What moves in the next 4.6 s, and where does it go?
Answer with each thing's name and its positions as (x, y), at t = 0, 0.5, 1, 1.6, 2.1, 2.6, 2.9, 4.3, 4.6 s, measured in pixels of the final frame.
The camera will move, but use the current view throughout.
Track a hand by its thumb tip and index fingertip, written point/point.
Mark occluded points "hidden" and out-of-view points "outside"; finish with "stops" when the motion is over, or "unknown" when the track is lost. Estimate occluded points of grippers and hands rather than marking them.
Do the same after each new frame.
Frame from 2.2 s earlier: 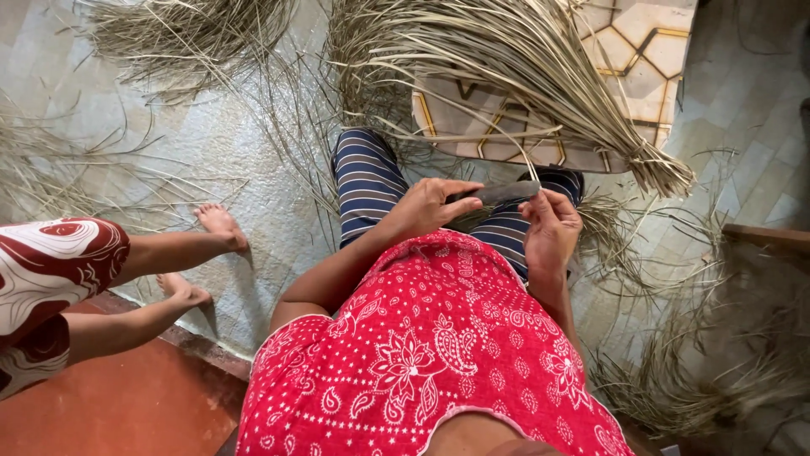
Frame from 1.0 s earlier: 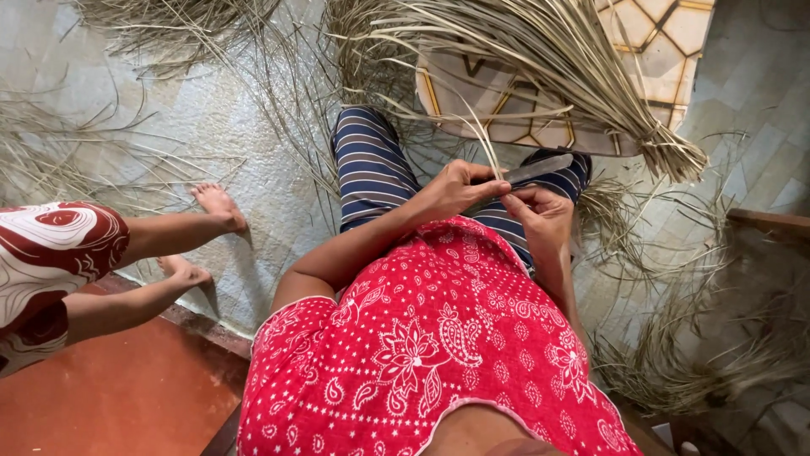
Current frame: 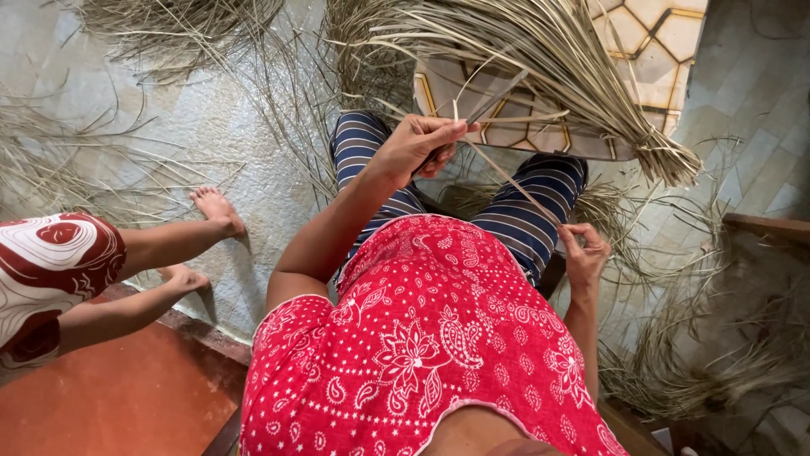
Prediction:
knife with grey blade: (473, 118) (450, 94) (481, 149) (513, 206) (447, 138) (392, 81) hidden (205, 45) (249, 146)
dried leaf strip: (478, 151) (496, 161) (534, 203) (498, 224) (499, 209) (558, 183) outside hidden hidden
left hand: (461, 124)/(471, 127) (437, 100)/(449, 106) (448, 134)/(453, 115) (490, 224)/(495, 226) (434, 179)/(448, 184) (380, 96)/(375, 102) (499, 135)/(513, 121) (225, 38)/(222, 46) (267, 160)/(263, 163)
right hand: (558, 226)/(561, 226) (587, 244)/(589, 246) (568, 245)/(569, 247) (495, 235)/(498, 232) (552, 252)/(552, 255) (757, 278)/(746, 286) (807, 186)/outside unknown

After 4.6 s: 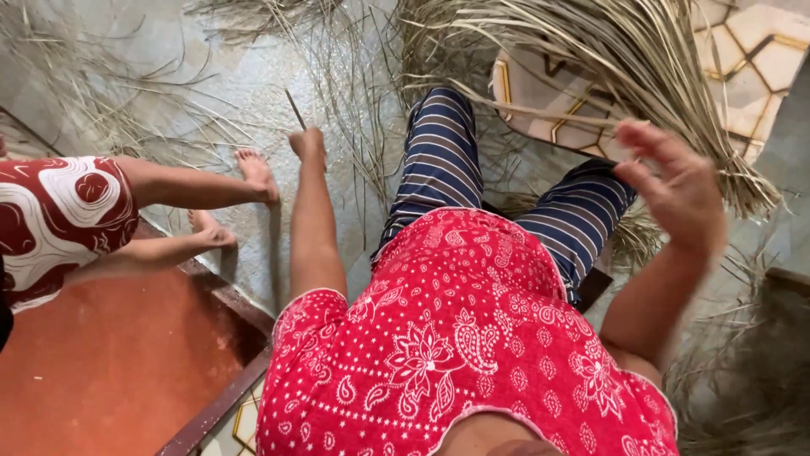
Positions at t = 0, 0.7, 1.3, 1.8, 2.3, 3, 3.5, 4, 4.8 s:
knife with grey blade: (297, 114) (339, 156) (386, 102) (450, 114) (450, 111) (445, 113) (427, 112) stops
left hand: (312, 131)/(308, 133) (352, 164)/(352, 169) (393, 107)/(390, 113) (436, 116)/(442, 107) (433, 115)/(441, 103) (429, 118)/(436, 106) (412, 120)/(420, 110) stops
right hand: (620, 163)/(625, 123) (548, 193)/(547, 177) (522, 193)/(539, 174) (647, 98)/(649, 95) (616, 59)/(625, 53) (612, 78)/(622, 80) (638, 80)/(644, 73) (661, 92)/(666, 92) (645, 74)/(646, 77)

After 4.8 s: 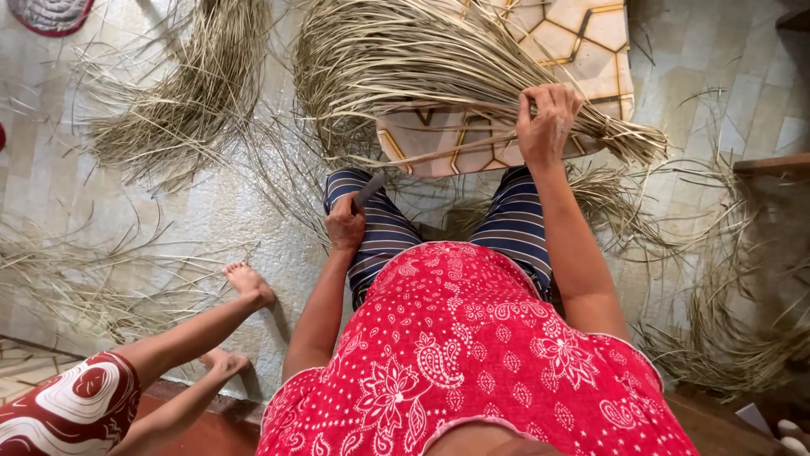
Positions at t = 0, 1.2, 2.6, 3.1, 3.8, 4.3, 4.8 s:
knife with grey blade: (367, 191) (405, 96) (414, 120) (249, 98) (419, 173) (458, 157) (450, 164)
dried leaf strip: hidden (476, 124) (452, 151) (417, 124) (449, 104) (402, 127) (414, 122)
left hand: (357, 204)/(358, 193) (435, 100)/(439, 120) (444, 132)/(438, 154) (204, 40)/(221, 60) (417, 188)/(417, 180) (452, 165)/(456, 186) (441, 171)/(453, 181)
right hand: (522, 91)/(523, 94) (529, 138)/(534, 123) (504, 190)/(504, 195) (567, 197)/(565, 201) (483, 178)/(484, 169) (464, 170)/(462, 175) (469, 169)/(471, 170)

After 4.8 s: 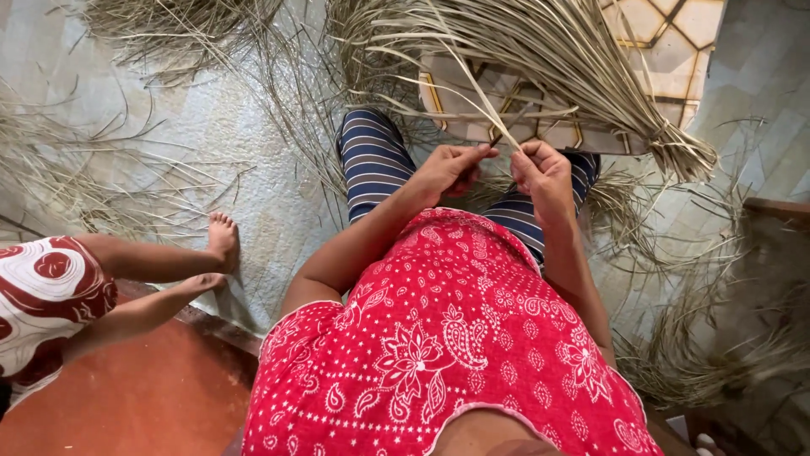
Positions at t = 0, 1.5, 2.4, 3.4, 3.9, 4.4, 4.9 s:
knife with grey blade: (496, 141) hidden hidden (481, 147) (490, 181) (451, 141) (410, 96)
dried leaf strip: (471, 82) (455, 109) (494, 84) (498, 80) (457, 88) (469, 120) (480, 159)
left hand: (485, 146)/(492, 159) (489, 142)/(474, 154) (433, 137)/(419, 155) (475, 166)/(466, 152) (496, 169)/(498, 181) (477, 158)/(483, 153) (409, 88)/(415, 88)
right hand: (514, 151)/(516, 153) (529, 185)/(531, 190) (548, 169)/(549, 167) (525, 157)/(531, 155) (494, 181)/(498, 175) (507, 203)/(511, 199) (549, 239)/(549, 236)

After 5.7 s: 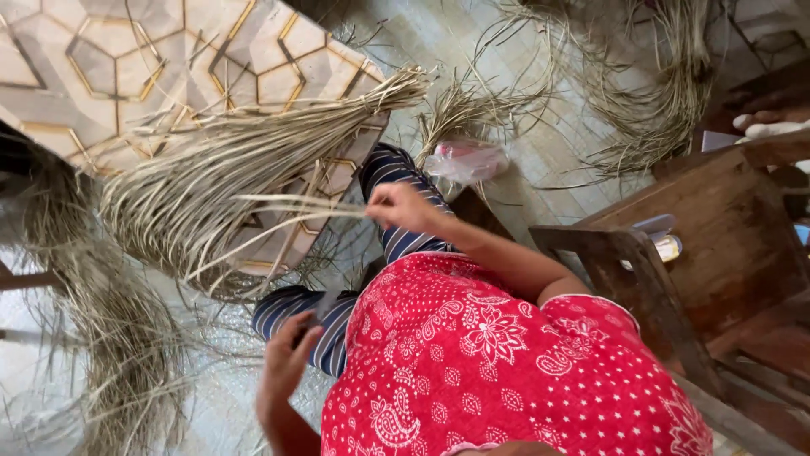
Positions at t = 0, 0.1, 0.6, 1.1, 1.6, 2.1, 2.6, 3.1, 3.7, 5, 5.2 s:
knife with grey blade: (321, 310) (319, 297) (316, 266) (302, 256) hidden hidden hidden hidden hidden hidden (114, 314)
dried leaf strip: (291, 212) (278, 222) (253, 261) (253, 202) (250, 241) (265, 266) (267, 244) (250, 267) (255, 272) (253, 270) (292, 239)
left hand: (319, 335)/(319, 315) (325, 319)/(320, 300) (324, 287)/(311, 278) (314, 278)/(298, 263) (325, 226)/(337, 234) (236, 269)/(261, 285) (74, 337)/(145, 301) (312, 247)/(311, 238) (69, 337)/(101, 318) (58, 322)/(81, 325) (142, 313)/(154, 316)
right hand: (369, 214)/(370, 213) (355, 226)/(350, 224) (336, 256)/(333, 253) (337, 217)/(331, 209) (340, 231)/(338, 225) (376, 217)/(371, 218) (378, 199)/(377, 197) (332, 250)/(329, 250) (391, 207)/(388, 204) (390, 208)/(385, 207) (377, 199)/(362, 197)

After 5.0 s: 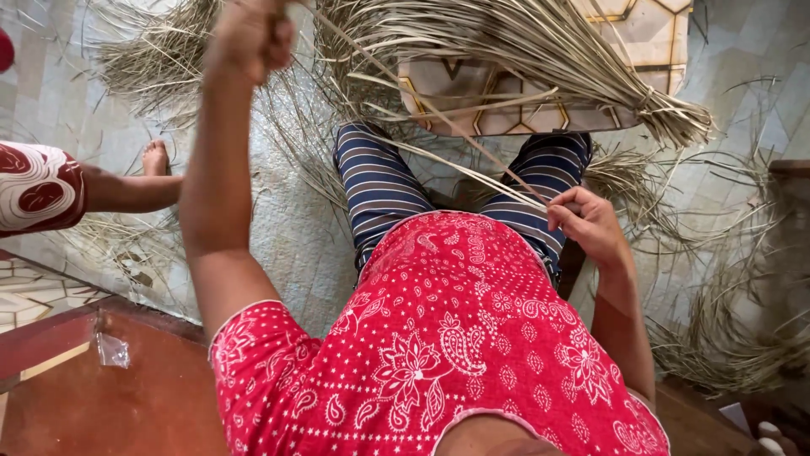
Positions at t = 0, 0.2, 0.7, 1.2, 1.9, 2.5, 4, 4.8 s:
knife with grey blade: hidden (295, 23) (457, 156) (394, 110) (270, 21) hidden hidden (496, 157)
dried leaf strip: (430, 127) (461, 138) (440, 100) (439, 112) (429, 105) (449, 107) (546, 142) (434, 111)
left hand: outside/(286, 3) (307, 49)/(312, 62) (464, 170)/(457, 152) (472, 171)/(464, 192) outside/(290, 24) (481, 168)/(481, 188) (312, 122)/(323, 116) (486, 166)/(485, 189)
right hand: (552, 207)/(548, 202) (557, 191)/(544, 176) (508, 164)/(508, 156) (485, 189)/(483, 186) (583, 223)/(575, 217) (514, 165)/(512, 164) (578, 137)/(572, 152) (512, 160)/(508, 170)

